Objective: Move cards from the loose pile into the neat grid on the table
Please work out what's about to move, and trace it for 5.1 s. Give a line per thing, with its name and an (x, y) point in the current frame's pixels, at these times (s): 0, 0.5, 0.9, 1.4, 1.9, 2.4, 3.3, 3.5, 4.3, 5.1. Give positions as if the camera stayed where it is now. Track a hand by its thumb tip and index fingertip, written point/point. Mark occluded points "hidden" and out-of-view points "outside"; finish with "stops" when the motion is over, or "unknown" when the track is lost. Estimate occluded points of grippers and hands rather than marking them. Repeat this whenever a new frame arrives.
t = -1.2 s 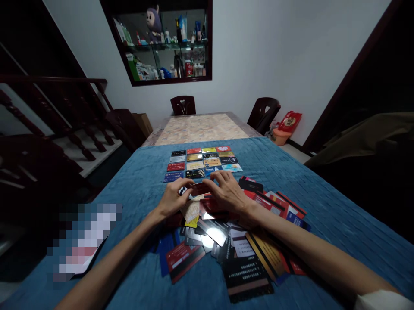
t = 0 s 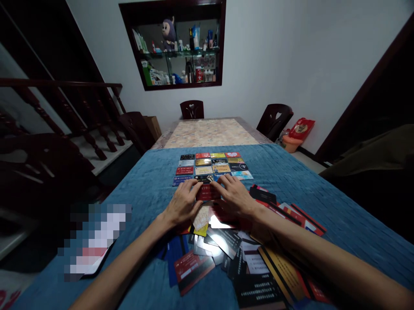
red card with white lettering: (206, 192) (198, 182) (185, 167) (184, 169) stops
left hand: (200, 200)/(204, 185) (191, 189)/(194, 175) (180, 173)/(182, 164) (180, 173)/(181, 170) (180, 174)/(181, 172) (179, 174)/(180, 172) (179, 174)/(181, 173) (179, 174)/(181, 173) (181, 180)/(184, 178) (205, 211)/(204, 206)
right hand: (213, 196)/(211, 186) (205, 189)/(203, 177) (193, 172)/(192, 167) (192, 172)/(192, 169) (192, 174)/(192, 171) (191, 173)/(189, 172) (194, 174)/(190, 170) (195, 175)/(189, 169) (197, 179)/(194, 176) (206, 201)/(201, 196)

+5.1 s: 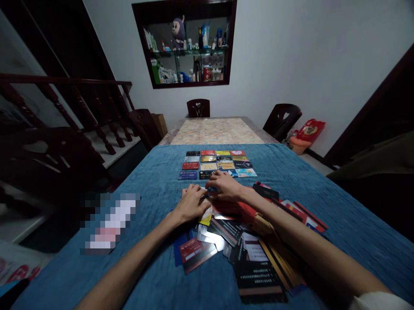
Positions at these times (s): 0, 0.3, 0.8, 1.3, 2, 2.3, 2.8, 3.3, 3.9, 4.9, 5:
beige-gold card: (208, 208) (208, 208) (207, 201) (205, 200) (201, 198) (201, 195) (200, 191) (200, 191) (199, 189) (201, 180) (201, 178)
left hand: (209, 203)/(208, 199) (203, 199)/(204, 196) (204, 202)/(209, 198) (202, 204)/(201, 204) (194, 202)/(196, 202) (193, 199)/(196, 200) (189, 193)/(195, 192) (188, 193)/(196, 188) (188, 192)/(195, 186) (191, 187)/(194, 174) (192, 187)/(195, 173)
right hand: (210, 194)/(206, 190) (209, 198)/(206, 193) (215, 202)/(208, 197) (214, 204)/(210, 199) (209, 203)/(207, 199) (209, 197)/(205, 196) (211, 190)/(206, 190) (212, 190)/(205, 187) (210, 190)/(203, 181) (210, 181)/(205, 174) (211, 180)/(206, 172)

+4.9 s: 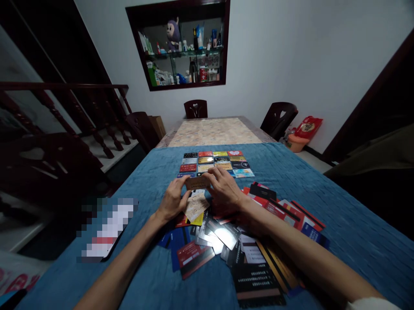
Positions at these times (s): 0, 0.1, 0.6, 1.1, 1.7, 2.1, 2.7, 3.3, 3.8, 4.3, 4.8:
beige-gold card: (197, 183) (198, 180) (202, 168) (206, 162) (206, 163) (206, 166) stops
left hand: (188, 190)/(190, 177) (189, 189)/(192, 176) (195, 174)/(198, 160) (199, 166)/(202, 158) (201, 169)/(202, 168) (200, 170)/(201, 170) (201, 171)/(201, 171) (201, 170)/(202, 172) (200, 171)/(203, 174) (200, 188)/(203, 188) (208, 207)/(213, 207)
right hand: (207, 184)/(202, 176) (208, 182)/(202, 174) (211, 171)/(207, 162) (214, 164)/(211, 158) (214, 167)/(211, 165) (213, 169)/(212, 168) (214, 170)/(211, 169) (214, 169)/(212, 169) (214, 169)/(211, 166) (213, 179)/(211, 177) (221, 194)/(218, 191)

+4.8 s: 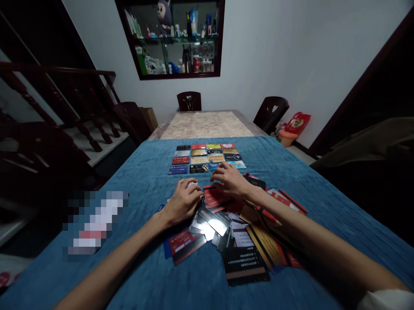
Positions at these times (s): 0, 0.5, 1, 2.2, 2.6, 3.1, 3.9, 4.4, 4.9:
glossy black card: (214, 222) (214, 222) (208, 220) (206, 209) (207, 207) (207, 202) (204, 195) (205, 190) (198, 177)
left hand: (200, 198)/(205, 197) (204, 225)/(211, 214) (201, 231)/(204, 226) (195, 211)/(207, 206) (194, 209)/(208, 199) (191, 204)/(203, 196) (190, 197)/(198, 188) (193, 196)/(199, 182) (188, 182)/(194, 169)
right hand: (213, 185)/(210, 183) (218, 215)/(220, 214) (216, 233)/(215, 222) (220, 213)/(212, 209) (221, 212)/(211, 206) (216, 205)/(207, 195) (218, 195)/(210, 188) (215, 191)/(210, 184) (205, 181)/(202, 171)

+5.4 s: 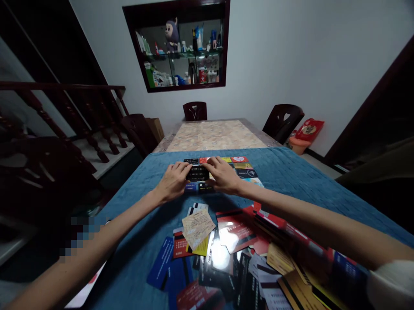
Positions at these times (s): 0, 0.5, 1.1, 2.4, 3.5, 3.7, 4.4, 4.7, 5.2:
glossy black card: (198, 173) (194, 160) (191, 159) (191, 161) stops
left hand: (186, 179)/(193, 167) (186, 167)/(191, 158) (185, 163)/(188, 159) (182, 165)/(188, 163) (209, 185)/(213, 187) (218, 198)/(224, 199) (234, 231)/(236, 232) (236, 247)/(235, 238) (238, 249)/(236, 242)
right hand: (206, 180)/(202, 167) (201, 166)/(198, 157) (199, 162)/(193, 157) (199, 163)/(195, 161) (223, 178)/(223, 180) (234, 190)/(235, 192) (258, 220)/(259, 222) (252, 239)/(246, 226) (250, 245)/(242, 231)

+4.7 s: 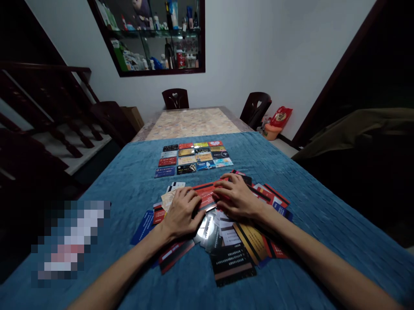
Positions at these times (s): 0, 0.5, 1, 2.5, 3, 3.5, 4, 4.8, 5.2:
red card with magnetic stripe: (207, 197) (206, 199) (206, 198) (204, 193) (206, 193) (206, 193) (198, 184) (173, 164) (167, 160)
left hand: (204, 210)/(204, 204) (206, 211)/(205, 207) (197, 197)/(202, 196) (191, 196)/(202, 186) (194, 198)/(201, 185) (195, 198)/(200, 181) (186, 191)/(191, 175) (163, 172)/(167, 158) (160, 167)/(163, 158)
right hand: (217, 202)/(213, 194) (215, 207)/(210, 199) (221, 195)/(212, 191) (215, 196)/(210, 185) (218, 195)/(210, 184) (218, 195)/(210, 183) (207, 187)/(201, 175) (182, 169)/(178, 158) (175, 163)/(173, 156)

